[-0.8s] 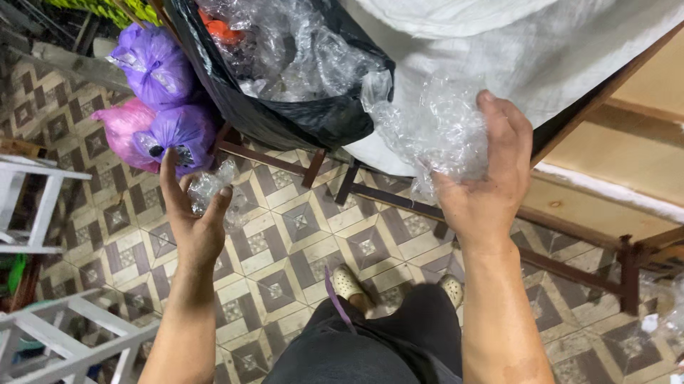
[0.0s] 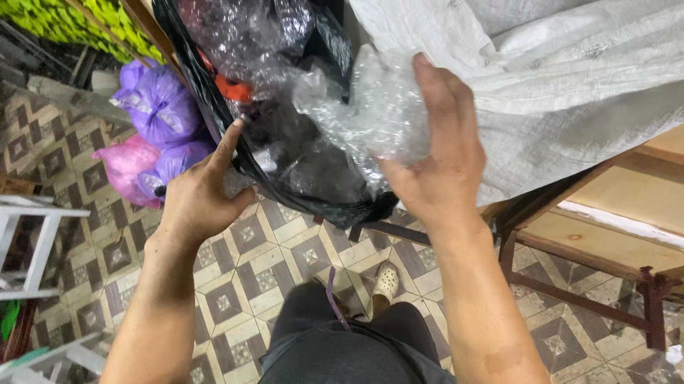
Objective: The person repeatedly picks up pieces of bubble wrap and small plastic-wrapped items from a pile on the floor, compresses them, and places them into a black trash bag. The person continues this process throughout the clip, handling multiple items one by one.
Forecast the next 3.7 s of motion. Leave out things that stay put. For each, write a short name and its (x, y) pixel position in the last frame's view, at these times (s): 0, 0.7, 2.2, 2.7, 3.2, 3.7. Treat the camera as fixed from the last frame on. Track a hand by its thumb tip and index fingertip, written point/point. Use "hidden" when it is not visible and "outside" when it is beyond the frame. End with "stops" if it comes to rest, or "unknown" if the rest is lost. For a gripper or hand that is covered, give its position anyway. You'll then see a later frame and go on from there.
large wad of clear bubble wrap: (369, 112) (291, 90) hidden hidden hidden hidden
small crumpled piece of bubble wrap: (235, 181) (222, 191) (310, 26) hidden hidden hidden
black trash bag: (283, 112) (315, 121) (318, 111) (320, 103) (341, 117) (295, 94)
left hand: (251, 194)/(237, 121) (236, 194)/(227, 167) (219, 88)/(182, 61) (214, 112)/(201, 115) (337, 185)/(343, 152) (398, 193)/(401, 156)
right hand: (380, 145)/(418, 70) (270, 118)/(240, 82) (293, 65)/(332, 21) (253, 122)/(252, 108) (427, 141)/(478, 107) (414, 157)/(425, 161)

